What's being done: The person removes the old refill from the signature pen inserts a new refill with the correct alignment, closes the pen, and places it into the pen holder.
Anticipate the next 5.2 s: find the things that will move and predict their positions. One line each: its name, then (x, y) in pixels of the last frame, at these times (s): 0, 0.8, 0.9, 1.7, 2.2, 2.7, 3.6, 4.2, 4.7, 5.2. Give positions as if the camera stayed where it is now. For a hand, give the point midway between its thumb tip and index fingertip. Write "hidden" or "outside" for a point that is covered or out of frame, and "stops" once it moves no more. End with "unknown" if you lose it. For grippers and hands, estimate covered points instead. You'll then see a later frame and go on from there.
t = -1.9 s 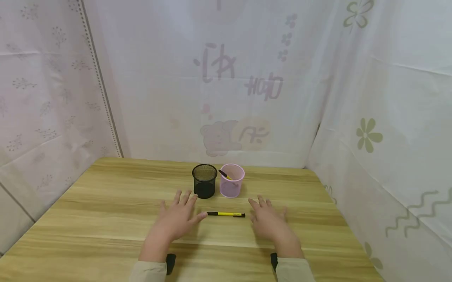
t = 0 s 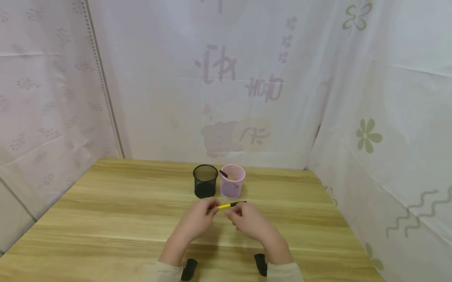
yellow pen barrel: (222, 207) (218, 196) (219, 193) (218, 195) (216, 195) (217, 194) (218, 195) stops
black pen grip section: (238, 203) (241, 197) (243, 194) (242, 195) (239, 196) (242, 196) stops
left hand: (228, 209) (224, 196) (223, 195) (219, 195) (217, 195) (218, 194) (220, 196) stops
right hand: (234, 216) (251, 199) (254, 197) (253, 198) (250, 198) (251, 196) (255, 196) (253, 194) (256, 196) (256, 196)

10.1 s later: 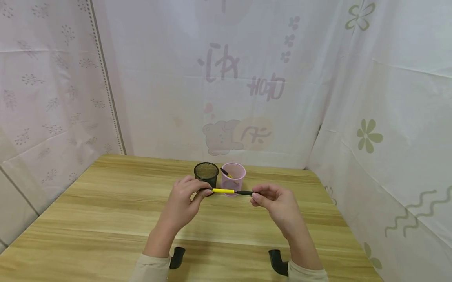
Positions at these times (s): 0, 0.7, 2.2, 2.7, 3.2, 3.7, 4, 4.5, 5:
yellow pen barrel: (219, 190) (218, 190) (212, 190) (204, 197) (196, 204) (192, 212) (193, 217) stops
black pen grip section: (246, 193) (252, 192) (262, 192) stops
thin pen refill: (235, 192) (238, 191) (247, 190) stops
left hand: (219, 191) (218, 191) (211, 190) (204, 196) (197, 204) (194, 211) (193, 214) (193, 217) (191, 213)
right hand: (260, 194) (265, 193) (274, 193) stops

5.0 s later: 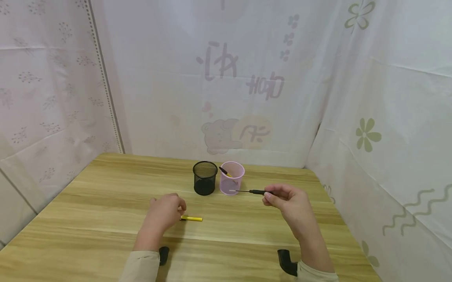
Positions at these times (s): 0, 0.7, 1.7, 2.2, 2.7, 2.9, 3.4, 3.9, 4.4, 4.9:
black pen grip section: (259, 192) (252, 194) (245, 196) (246, 195) (249, 193) (250, 192) stops
thin pen refill: (244, 191) (238, 193) (231, 195) (228, 194) (221, 189) (218, 189) (215, 188) (211, 185) stops
left hand: (190, 212) (221, 193) (229, 197) (224, 194) (216, 191) (214, 190) (209, 189) (205, 187) (203, 184) (209, 184)
right hand: (272, 192) (265, 194) (258, 196) (259, 196) (262, 194) (263, 193) (264, 193) stops

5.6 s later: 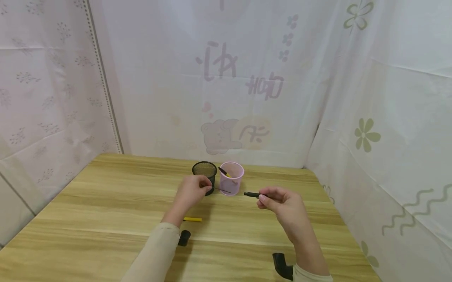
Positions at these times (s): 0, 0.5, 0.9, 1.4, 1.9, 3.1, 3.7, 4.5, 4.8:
black pen grip section: (253, 194) (254, 195) (254, 194) (254, 194) (253, 193) (241, 185) stops
thin pen refill: (218, 189) (218, 197) (220, 197) (220, 198) stops
left hand: (219, 187) (218, 194) (217, 196) (216, 197) (221, 190) (213, 175) (219, 176) (212, 170) (218, 159)
right hand: (267, 195) (268, 195) (268, 195) (268, 194) (267, 193) (255, 187) stops

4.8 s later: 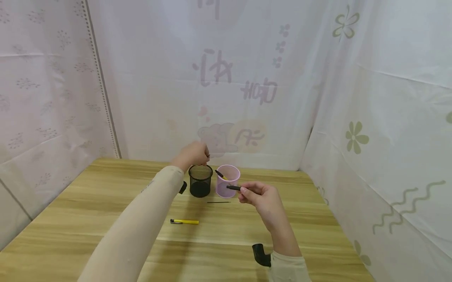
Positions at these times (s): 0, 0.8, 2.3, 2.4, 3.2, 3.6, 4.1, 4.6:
thin pen refill: (208, 163) (210, 162) (216, 194) (216, 194) (222, 193) (225, 190) (225, 190) hidden
left hand: (215, 162) (213, 167) (221, 195) (221, 195) (227, 195) (233, 193) (232, 192) (238, 190)

